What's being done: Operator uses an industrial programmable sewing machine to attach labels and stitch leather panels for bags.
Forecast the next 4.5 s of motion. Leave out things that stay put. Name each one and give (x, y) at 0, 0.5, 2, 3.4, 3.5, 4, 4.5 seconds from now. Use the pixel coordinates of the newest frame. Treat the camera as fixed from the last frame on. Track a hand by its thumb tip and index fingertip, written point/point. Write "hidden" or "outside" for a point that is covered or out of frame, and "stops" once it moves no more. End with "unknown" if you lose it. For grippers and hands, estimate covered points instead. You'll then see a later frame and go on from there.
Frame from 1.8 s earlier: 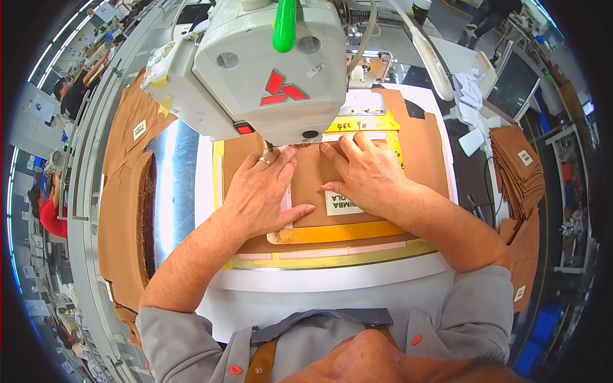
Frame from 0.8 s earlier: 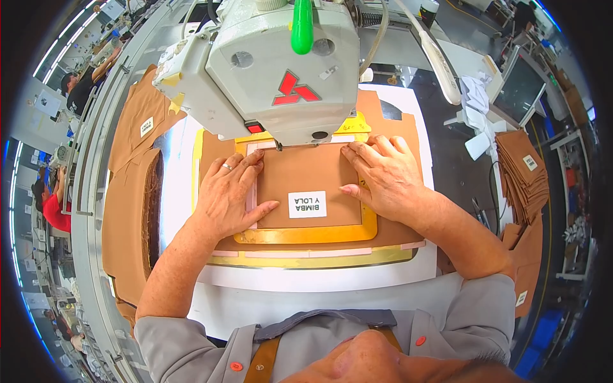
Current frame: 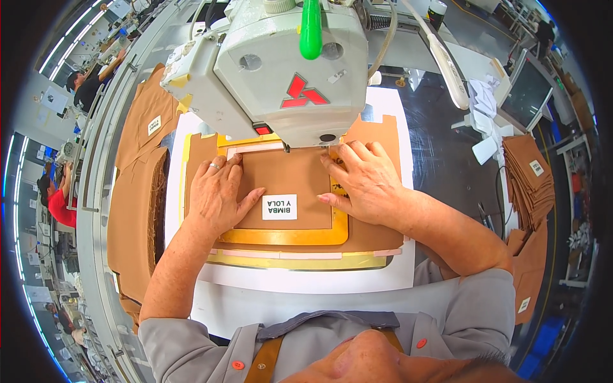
brown bag panel with sewn labeled pocket: (283, 182) (280, 182) (278, 182) (273, 141) (275, 137) (283, 129) (275, 127)
left hand: (258, 189)/(238, 168) (311, 185)/(319, 156) (314, 203)/(323, 168) (318, 195)/(317, 163) (318, 193)/(317, 159) (303, 182)/(301, 147) (221, 205)/(212, 180)
right hand: (324, 196)/(330, 161) (327, 203)/(331, 168) (340, 239)/(337, 228) (331, 201)/(334, 169) (331, 197)/(334, 164) (335, 183)/(335, 147) (324, 187)/(328, 149)

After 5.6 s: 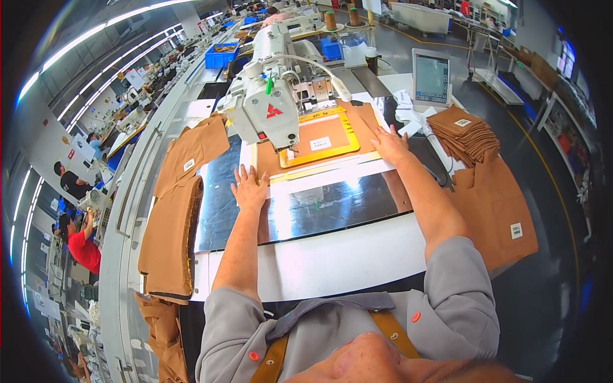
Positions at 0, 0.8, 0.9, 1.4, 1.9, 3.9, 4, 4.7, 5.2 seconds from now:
brown bag panel with sewn labeled pocket: (316, 137) (339, 200) (339, 203) (339, 206) (341, 205) (493, 215) stops
white backing strip: (410, 128) (410, 128) (410, 128) (410, 128) (410, 128) (406, 132) (406, 131) (359, 167) (311, 168)
left hand: (265, 176)/(252, 167) (273, 256)/(260, 242) (274, 256)/(259, 241) (291, 250)/(266, 224) (293, 249)/(268, 221) (303, 239)/(296, 217) (304, 239)/(296, 216) (317, 231)/(310, 210) (302, 175)/(298, 168)
right hand: (372, 143)/(376, 130) (410, 193)/(412, 178) (410, 193)/(415, 178) (402, 195)/(414, 176) (404, 192)/(414, 175) (409, 133)/(412, 131) (409, 134)/(411, 131) (372, 156)/(374, 156) (333, 189)/(330, 171)

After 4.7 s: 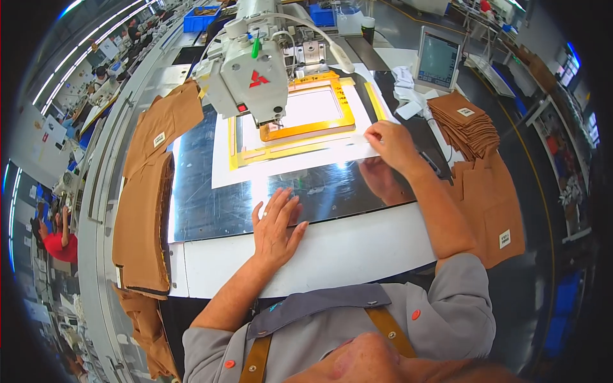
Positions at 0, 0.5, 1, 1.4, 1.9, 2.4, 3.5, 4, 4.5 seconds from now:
white backing strip: (354, 149) (298, 147) (309, 140) (309, 135) (313, 136) (311, 135) hidden hidden hidden
plain brown bag panel: (140, 222) (140, 222) (140, 222) (140, 222) (140, 222) (140, 222) (147, 226) (148, 221) (241, 213)
left hand: (304, 220)/(296, 196) (286, 153)/(282, 145) (311, 162)/(300, 141) (311, 160)/(295, 140) (312, 164)/(291, 142) (311, 160)/(288, 138) (170, 177)/(161, 179) (151, 208)/(149, 210) (263, 232)/(266, 229)
right hand: (367, 136)/(370, 137) (322, 172)/(320, 151) (319, 170)/(324, 140) (320, 161)/(330, 133) (321, 158)/(337, 133) (321, 152)/(338, 130) (365, 125)/(375, 113) (362, 124)/(365, 117) (352, 133)/(352, 135)

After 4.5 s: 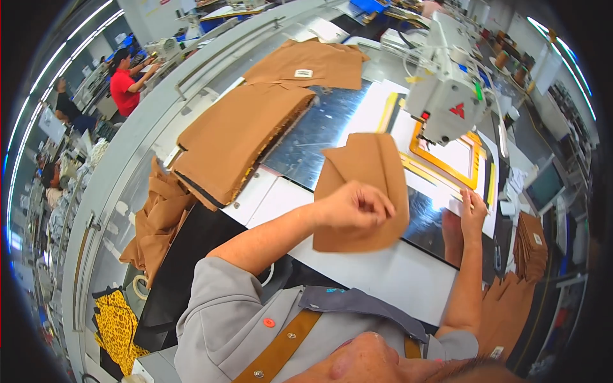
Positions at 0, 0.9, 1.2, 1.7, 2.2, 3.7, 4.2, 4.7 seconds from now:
plain brown bag panel: (362, 191) (382, 239) (401, 266) (400, 249) (397, 242) (428, 166) (442, 155) (439, 151)
left hand: (374, 221)/(375, 221) (394, 192)/(389, 184) (432, 236)/(431, 227) (389, 193)/(390, 187) (388, 179)/(386, 164) (411, 109)/(413, 102) (377, 127)/(379, 120) (378, 149)/(381, 129)
right hand: (465, 192)/(462, 193) (438, 223)/(440, 208) (432, 228)/(436, 187) (476, 240)/(474, 234) (462, 221)/(465, 225) (474, 140)/(477, 138) (484, 171)/(489, 163) (474, 196)/(485, 183)

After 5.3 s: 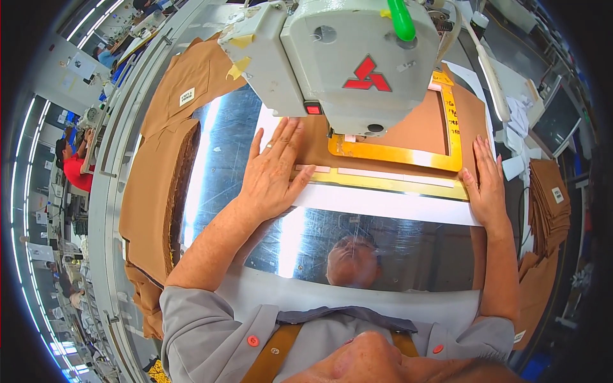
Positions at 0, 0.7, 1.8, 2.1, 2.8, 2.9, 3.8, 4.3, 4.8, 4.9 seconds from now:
brown pocket piece with white label: (551, 188) (551, 188) (551, 188) (551, 188) (551, 188) (551, 188) (547, 179) (555, 174) (417, 252) (413, 250)
left hand: (310, 168)/(298, 125) (310, 177)/(296, 130) (299, 184)/(299, 149) (300, 175)/(300, 148) (290, 167)/(291, 149) (288, 165)/(288, 151) (278, 171)/(277, 166) (281, 178)/(282, 170) (368, 270)/(394, 256) (366, 280)/(385, 270)
right hand: (465, 170)/(476, 142) (463, 171)/(472, 141) (462, 199)/(477, 172) (464, 193)/(475, 169) (460, 194)/(470, 172) (463, 195)/(472, 176) (543, 190)/(543, 194) (553, 186)/(552, 187) (407, 221)/(415, 203) (404, 221)/(412, 204)

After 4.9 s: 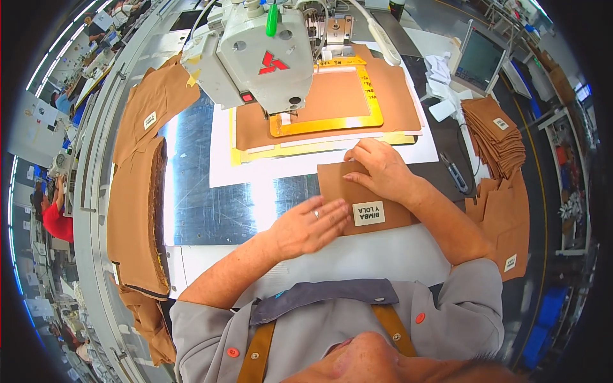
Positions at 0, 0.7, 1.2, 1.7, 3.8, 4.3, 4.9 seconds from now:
brown pocket piece with white label: (364, 196) (361, 178) (348, 109) (332, 98) (332, 101) (336, 93) (334, 92)
left hand: (331, 234)/(344, 219) (317, 221)/(327, 211) (308, 153)/(318, 138) (303, 140)/(301, 124) (309, 147)/(295, 126) (317, 153)/(310, 139) (295, 130)/(294, 124)
right hand: (350, 176)/(352, 159) (348, 147)/(350, 143) (328, 80)/(331, 76) (308, 72)/(314, 70) (301, 97)/(299, 82) (302, 126)/(298, 119) (310, 120)/(306, 117)

